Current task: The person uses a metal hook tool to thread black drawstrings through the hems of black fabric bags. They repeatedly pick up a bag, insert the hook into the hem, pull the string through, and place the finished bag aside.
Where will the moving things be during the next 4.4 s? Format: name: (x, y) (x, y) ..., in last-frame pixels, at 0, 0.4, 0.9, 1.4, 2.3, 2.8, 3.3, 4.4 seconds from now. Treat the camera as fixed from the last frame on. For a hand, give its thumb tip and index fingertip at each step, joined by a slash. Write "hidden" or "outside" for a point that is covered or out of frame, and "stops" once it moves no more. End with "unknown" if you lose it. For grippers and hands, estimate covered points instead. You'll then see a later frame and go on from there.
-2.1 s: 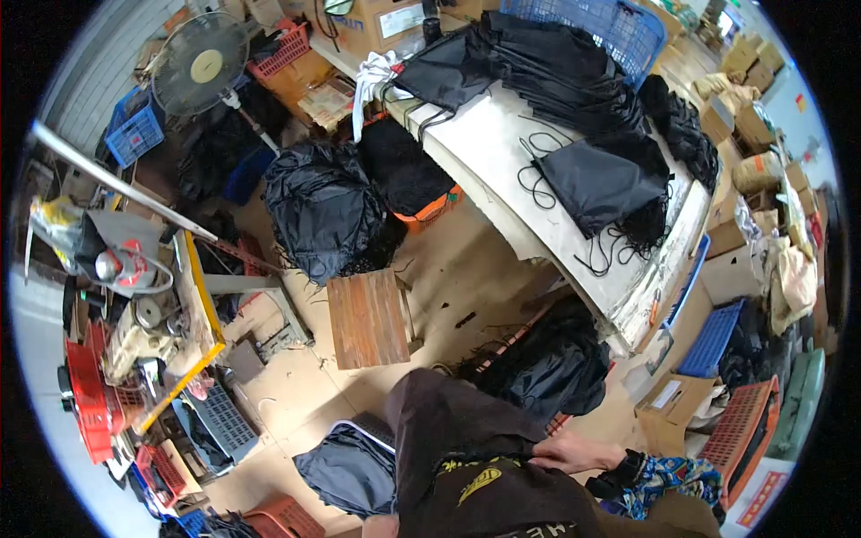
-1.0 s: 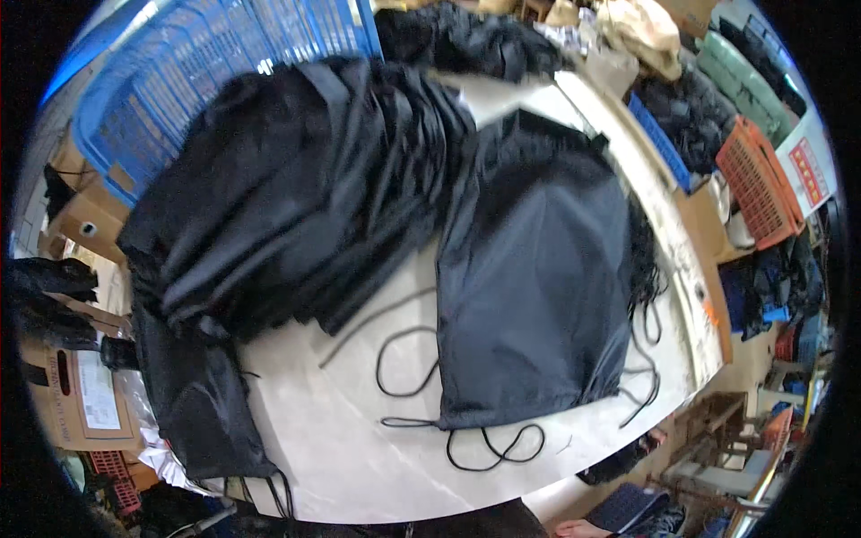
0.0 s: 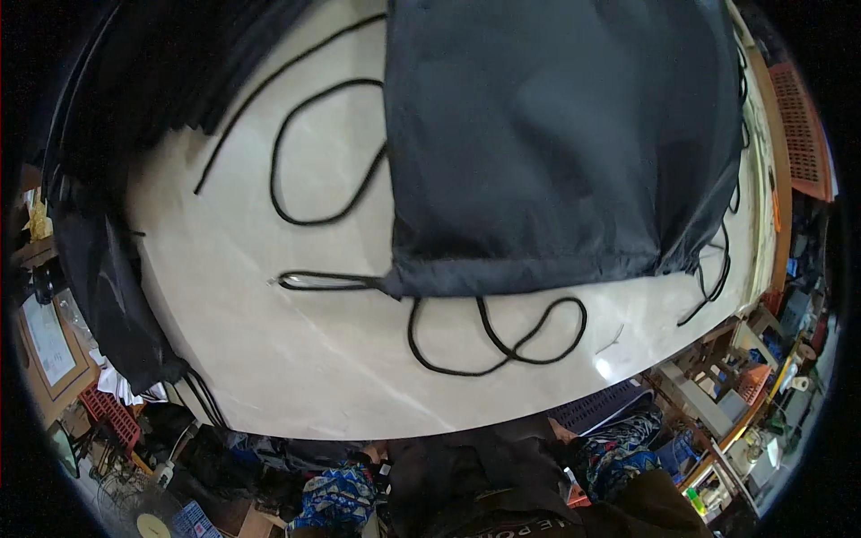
black drawstring bag: (558, 121) (558, 121) (558, 121) (558, 121) (498, 117) (597, 184) (342, 50) outside
metal wire hook tool: (282, 281) (282, 281) (282, 281) (282, 281) (642, 447) (720, 460) (730, 430) (668, 114)
black drawstring cord: (509, 355) (509, 355) (509, 355) (509, 355) hidden (729, 468) (660, 286) (726, 116)
left hand: (397, 431)/(394, 431) (383, 413)/(381, 416) (370, 386)/(368, 388) (389, 408)/(376, 385) outside (477, 408)/(487, 376) (140, 354)/(98, 297) (112, 344)/(90, 278)
right hand: (518, 412)/(513, 415) (524, 386)/(520, 390) (549, 370)/(543, 365) (702, 312)/(716, 282) (542, 476)/(528, 474) (746, 485)/(746, 479) (756, 414)/(758, 403) (738, 174)/(719, 167)

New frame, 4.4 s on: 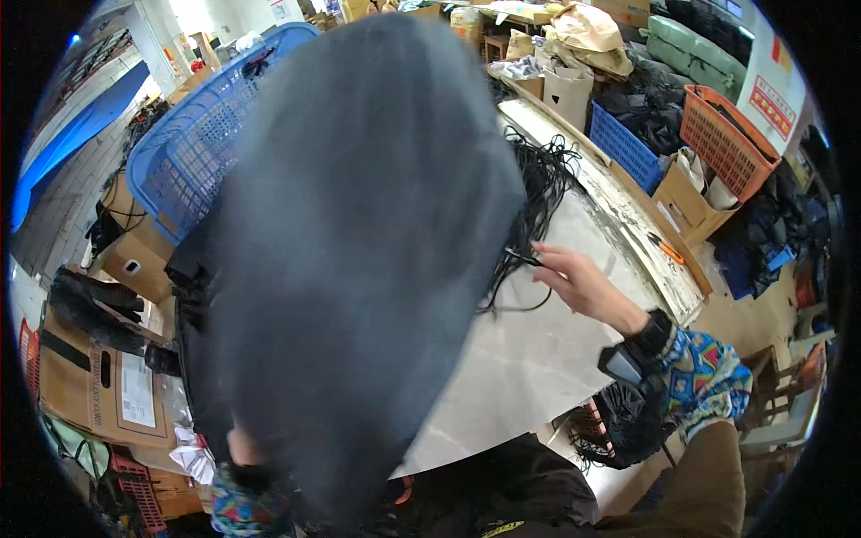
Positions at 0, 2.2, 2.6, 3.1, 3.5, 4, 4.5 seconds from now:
black drawstring bag: (363, 242) (488, 336) (482, 340) (483, 325) (494, 333) (498, 326) (514, 337)
metal wire hook tool: (538, 265) (553, 463) (539, 461) (491, 458) (509, 463) (498, 476) (493, 465)
black drawstring cord: (519, 258) (522, 463) (516, 466) (491, 469) (521, 475) (513, 490) (526, 489)
left hand: (287, 376)/(279, 348) (492, 447)/(496, 453) (496, 454)/(498, 459) (445, 436)/(443, 450) (474, 451)/(475, 469) (419, 433)/(425, 449) (489, 465)/(487, 488)
right hand: (538, 273)/(542, 275) (544, 475)/(548, 475) (536, 473)/(543, 474) (511, 476)/(512, 472) (531, 483)/(533, 478) (529, 500)/(527, 497) (525, 487)/(524, 483)

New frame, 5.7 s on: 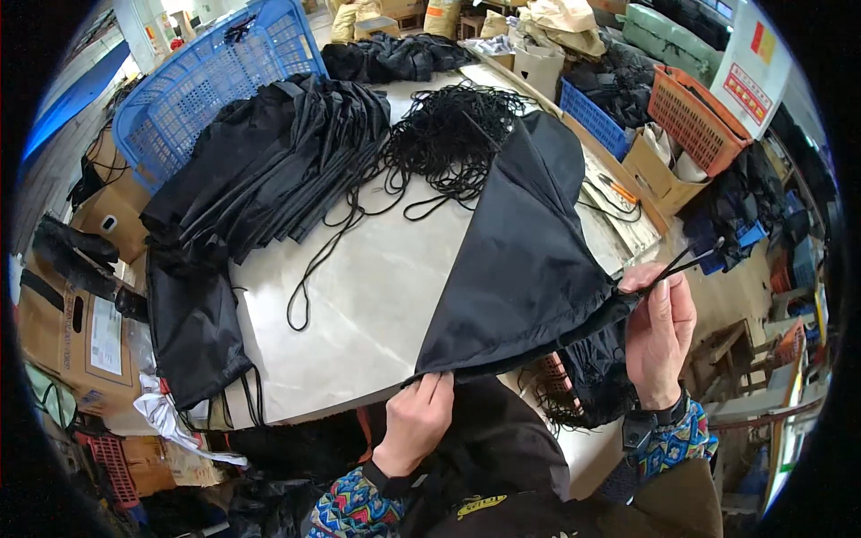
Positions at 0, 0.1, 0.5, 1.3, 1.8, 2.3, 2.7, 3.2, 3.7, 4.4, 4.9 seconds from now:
black drawstring bag: (518, 262) (505, 254) (464, 245) (482, 234) (490, 252) (545, 251) (557, 246) (539, 231) (420, 237) (421, 293) (378, 262)
metal wire hook tool: (639, 289) (699, 269) (803, 283) (554, 375) (595, 377) (637, 365) (646, 367) (636, 360) (567, 343) (458, 180) (441, 157)
black drawstring cord: (666, 273) (659, 283) (631, 312) (416, 222) (337, 273) (414, 312) (419, 260) (362, 281) (272, 382) (224, 342) (241, 312)
left hand: (442, 385)/(444, 373) (416, 380)/(414, 373) (330, 358)/(332, 355) (478, 337)/(512, 329) (371, 289)/(403, 277) (407, 299)/(417, 298) (454, 259)/(451, 261) (271, 231)/(288, 231) (190, 388)/(213, 399) (138, 415)/(152, 400) (134, 349)/(141, 338)
right hand: (677, 277)/(653, 276) (747, 258)/(729, 252) (818, 267)/(818, 253) (518, 385)/(527, 341) (576, 374)/(566, 350) (616, 373)/(605, 344) (619, 373)/(612, 343) (601, 363)/(598, 336) (520, 368)/(511, 326) (415, 200)/(398, 191) (419, 166)/(413, 160)

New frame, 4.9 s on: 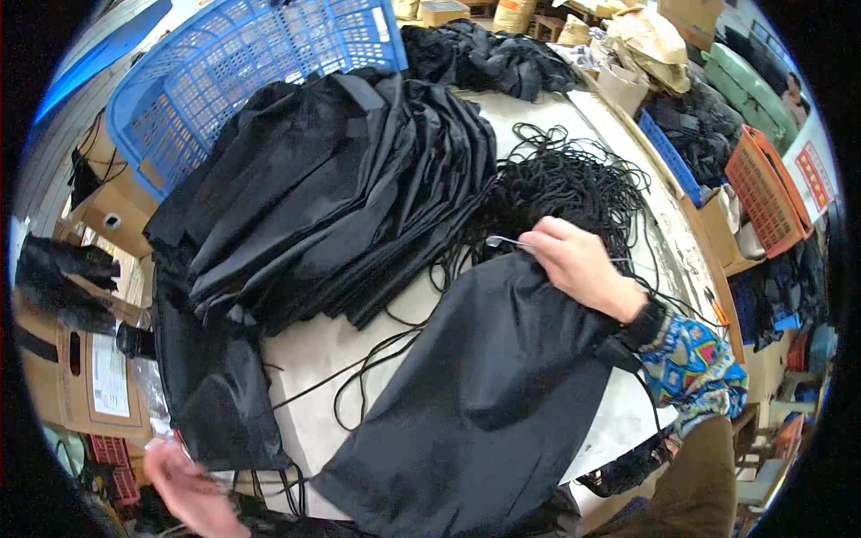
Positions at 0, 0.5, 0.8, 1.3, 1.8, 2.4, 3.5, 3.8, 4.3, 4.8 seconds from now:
black drawstring bag: (478, 397) (495, 417) (499, 421) (500, 426) (525, 425) (525, 425) (531, 397) (511, 363) (453, 347) (420, 338)
metal wire hook tool: (572, 253) (617, 327) (618, 334) (629, 338) (626, 360) (621, 290) (530, 508) (563, 508) (589, 458) (659, 408)
black drawstring cord: (282, 403) (399, 334) (332, 406) (316, 421) (458, 314) (295, 433) (290, 422) (372, 466) (316, 496) (316, 496)
left hand: (155, 454)/(160, 436) (401, 338)/(396, 326) (345, 331)/(348, 329) (325, 344)/(335, 335) (474, 329)/(461, 322) (193, 403)/(204, 386) (378, 409)/(381, 396) (364, 460)/(363, 451) (362, 457)/(368, 439) (315, 453)/(318, 431)
right hand: (540, 256)/(535, 246) (583, 357)/(571, 351) (585, 358)/(576, 354) (593, 366)/(583, 361) (588, 357)/(566, 330) (572, 266)/(567, 243) (499, 509)/(489, 480) (542, 497)/(526, 477) (519, 479)/(517, 462) (622, 400)/(621, 386)

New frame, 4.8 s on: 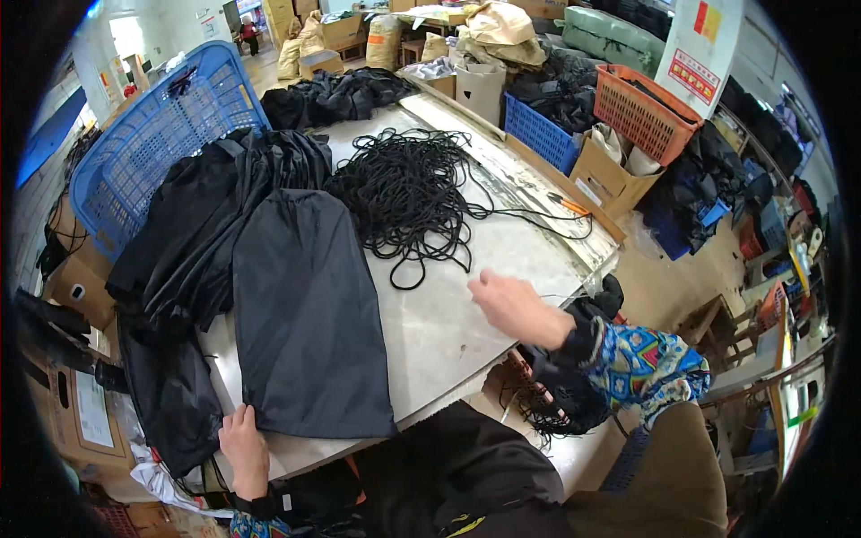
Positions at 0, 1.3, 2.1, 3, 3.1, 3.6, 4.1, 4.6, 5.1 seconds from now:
metal wire hook tool: (531, 299) (565, 352) (517, 420) (495, 446) (497, 453) (495, 447) (491, 449) (497, 456) (490, 455)
black drawstring cord: hidden hidden (406, 327) (388, 410) (394, 443) (400, 448) (399, 451) (402, 453) (395, 459)
right hand: (487, 304)/(478, 292) (524, 319)/(519, 309) (458, 424)/(449, 436) (465, 448)/(449, 440) (464, 454)/(446, 443) (463, 446)/(441, 437) (464, 454)/(438, 443) (459, 464)/(438, 457) (458, 472)/(443, 466)

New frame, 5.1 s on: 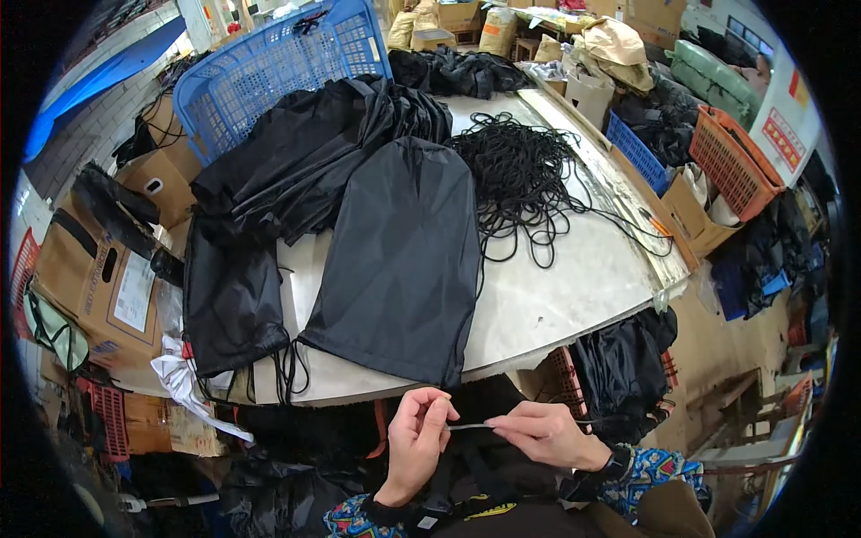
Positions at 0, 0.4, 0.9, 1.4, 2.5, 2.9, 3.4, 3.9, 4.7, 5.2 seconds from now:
black drawstring bag: (401, 262) (401, 262) (401, 262) (401, 262) (401, 262) (401, 262) (401, 262) (415, 276) (404, 266) (410, 269)
metal wire hook tool: (538, 424) (525, 460) (566, 456) (572, 442) (583, 442) (550, 482) (548, 408) (493, 382) (516, 391) (515, 406)
black drawstring cord: (451, 403) (453, 413) (475, 385) (502, 332) (561, 360) (535, 329) (535, 320) (529, 310) stops
left hand: (442, 401)/(447, 397) (431, 393)/(435, 387) (322, 362)/(325, 356) (487, 402)/(489, 400) (444, 366)/(426, 338) (451, 363)/(455, 338) (463, 392)/(468, 397) (427, 376)/(443, 387) (420, 369)/(426, 377) (449, 381)/(452, 385)
right hand: (503, 434)/(492, 424) (498, 476)/(483, 469) (514, 507)/(499, 504) (482, 504)/(474, 497) (515, 493)/(505, 486) (515, 515)/(497, 510) (534, 408)/(522, 395) (467, 396)/(466, 370) (506, 397)/(494, 380) (491, 405)/(475, 385)

